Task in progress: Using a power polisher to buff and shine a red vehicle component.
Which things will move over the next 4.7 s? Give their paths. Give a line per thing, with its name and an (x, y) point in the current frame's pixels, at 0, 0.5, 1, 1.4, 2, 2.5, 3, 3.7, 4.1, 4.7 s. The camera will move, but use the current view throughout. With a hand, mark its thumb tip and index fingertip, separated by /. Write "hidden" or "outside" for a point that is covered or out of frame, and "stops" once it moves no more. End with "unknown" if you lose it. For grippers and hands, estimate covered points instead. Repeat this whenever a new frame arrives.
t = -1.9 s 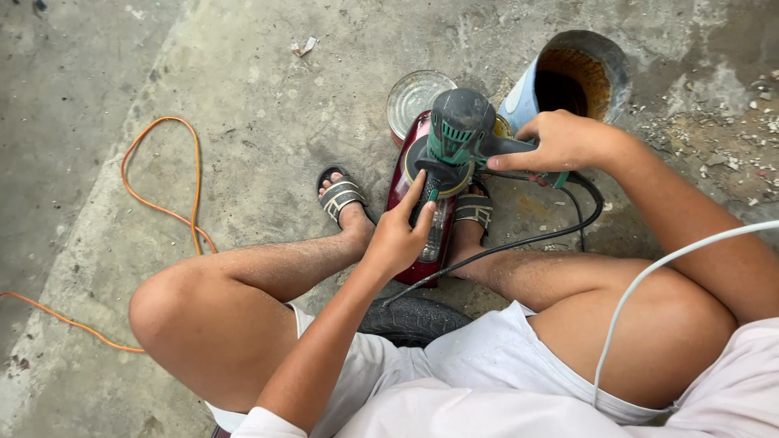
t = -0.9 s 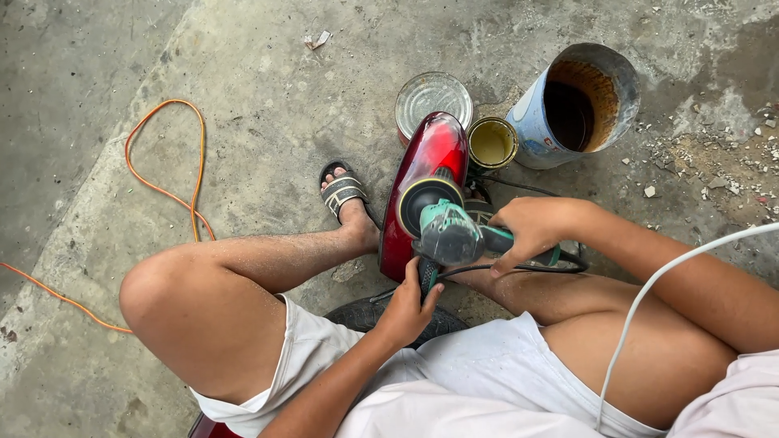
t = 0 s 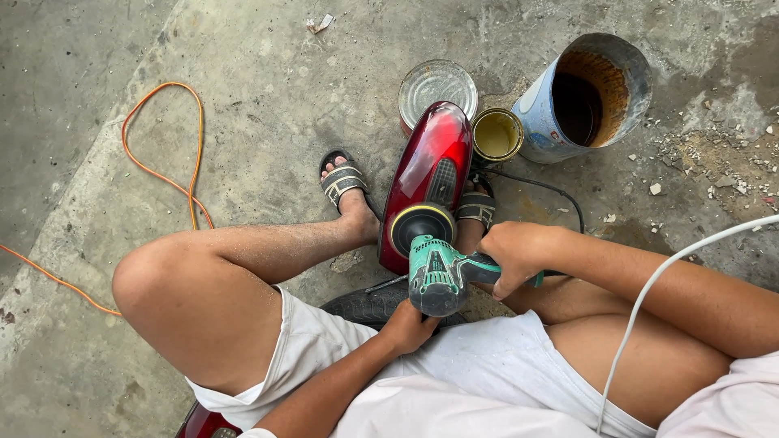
green and black power polisher: (436, 265) (428, 268) (434, 265) (443, 245) (463, 201) (482, 142) (495, 99) (491, 66) (480, 55) (457, 57)
left hand: (439, 309)/(444, 301) (440, 299)/(442, 291) (439, 300)/(441, 289) (443, 294)/(436, 273) (449, 259)/(444, 241) (461, 211)/(448, 190) (462, 157)/(463, 165) (455, 120)/(457, 135) (444, 111)/(447, 122) (428, 116)/(436, 127)
right hand: (500, 298)/(494, 263) (495, 297)/(498, 265) (503, 289)/(493, 262) (518, 270)/(501, 240) (538, 232)/(527, 204) (545, 183)/(546, 160) (536, 140)/(547, 133) (524, 106)/(542, 89) (513, 95)/(535, 73) (493, 92)/(514, 76)

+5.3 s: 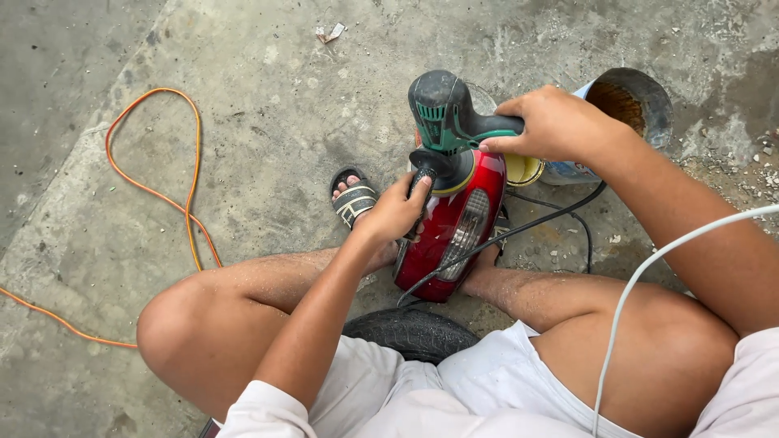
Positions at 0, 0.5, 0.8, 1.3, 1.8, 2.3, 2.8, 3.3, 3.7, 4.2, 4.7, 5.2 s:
green and black power polisher: (442, 124) (422, 149) (411, 165) (398, 184) (437, 143) (459, 110) (454, 119) (430, 146) (415, 162) (396, 178) (413, 162) (447, 127)
left hand: (418, 178)/(421, 180) (407, 207)/(406, 208) (402, 224)/(401, 224) (392, 240)/(397, 239) (429, 207)/(420, 198) (447, 173)/(443, 175) (443, 183)/(437, 183) (424, 207)/(414, 201) (412, 224)/(399, 215) (396, 239)/(393, 235) (409, 226)/(396, 217) (431, 194)/(423, 190)
right hand: (489, 150)/(505, 126) (469, 175)/(480, 147) (458, 191)/(467, 159) (446, 207)/(452, 171) (494, 169)/(507, 143) (510, 140)/(523, 104) (508, 151)/(519, 121) (485, 173)/(497, 146) (467, 188)/(475, 152) (451, 203)/(455, 168) (465, 190)/(475, 151) (496, 166)/(515, 136)

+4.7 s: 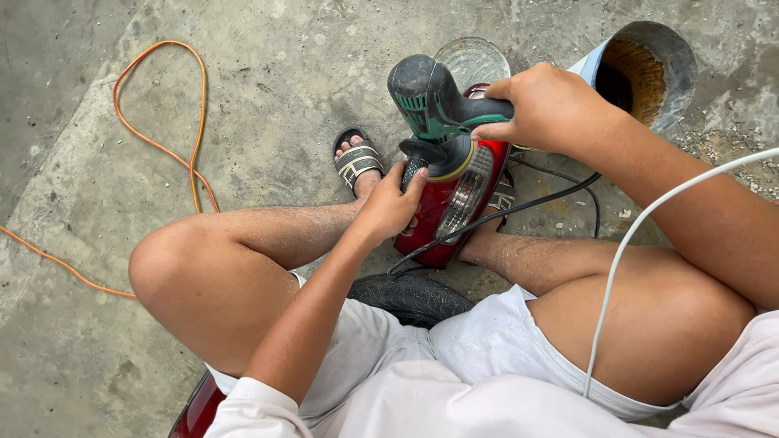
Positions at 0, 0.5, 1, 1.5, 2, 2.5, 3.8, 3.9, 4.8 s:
green and black power polisher: (430, 107) (468, 71) (474, 68) (430, 125) (406, 185) (411, 235) (456, 223) (459, 217) (525, 88)
left hand: (422, 173)/(409, 168) (447, 141)/(438, 141) (451, 139)/(440, 137) (429, 189)/(418, 184) (418, 237)/(397, 226) (434, 271)/(416, 261) (482, 261)/(472, 258) (481, 259)/(464, 235) (504, 150)/(488, 155)
right hand: (482, 137)/(495, 98) (515, 114)/(538, 84) (521, 109)/(541, 81) (484, 153)/(494, 117) (461, 198)/(461, 166) (464, 246)/(455, 213) (520, 235)/(515, 201) (523, 228)/(516, 193) (576, 123)/(583, 93)

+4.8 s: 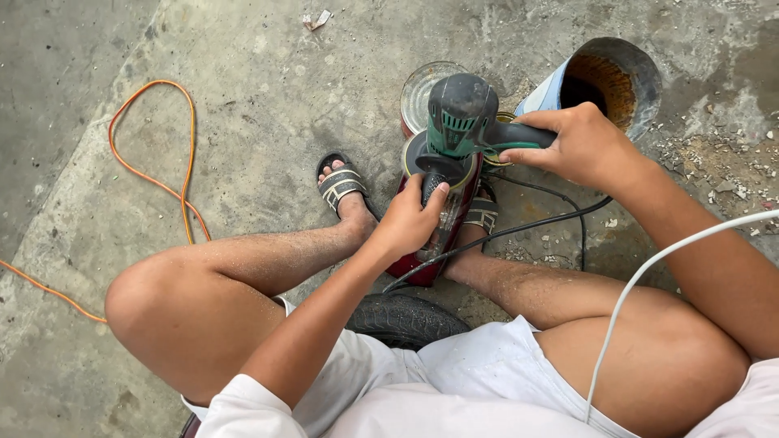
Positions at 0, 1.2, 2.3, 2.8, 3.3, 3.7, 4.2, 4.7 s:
green and black power polisher: (458, 127) (472, 185) (450, 255) (490, 170) (506, 104) (492, 78) (449, 96) (409, 141)
left hand: (439, 188)/(433, 190) (453, 241)/(438, 225) (448, 307)/(427, 281) (467, 230)/(450, 225) (468, 162)/(452, 169) (456, 137)/(449, 146) (426, 158)/(421, 159) (398, 198)/(393, 206)
right hand: (509, 159)/(517, 127) (517, 224)/(520, 197) (527, 299)/(517, 271) (550, 221)/(556, 199) (550, 162)/(559, 125) (537, 132)/(546, 98) (501, 142)/(519, 122) (460, 177)/(470, 151)

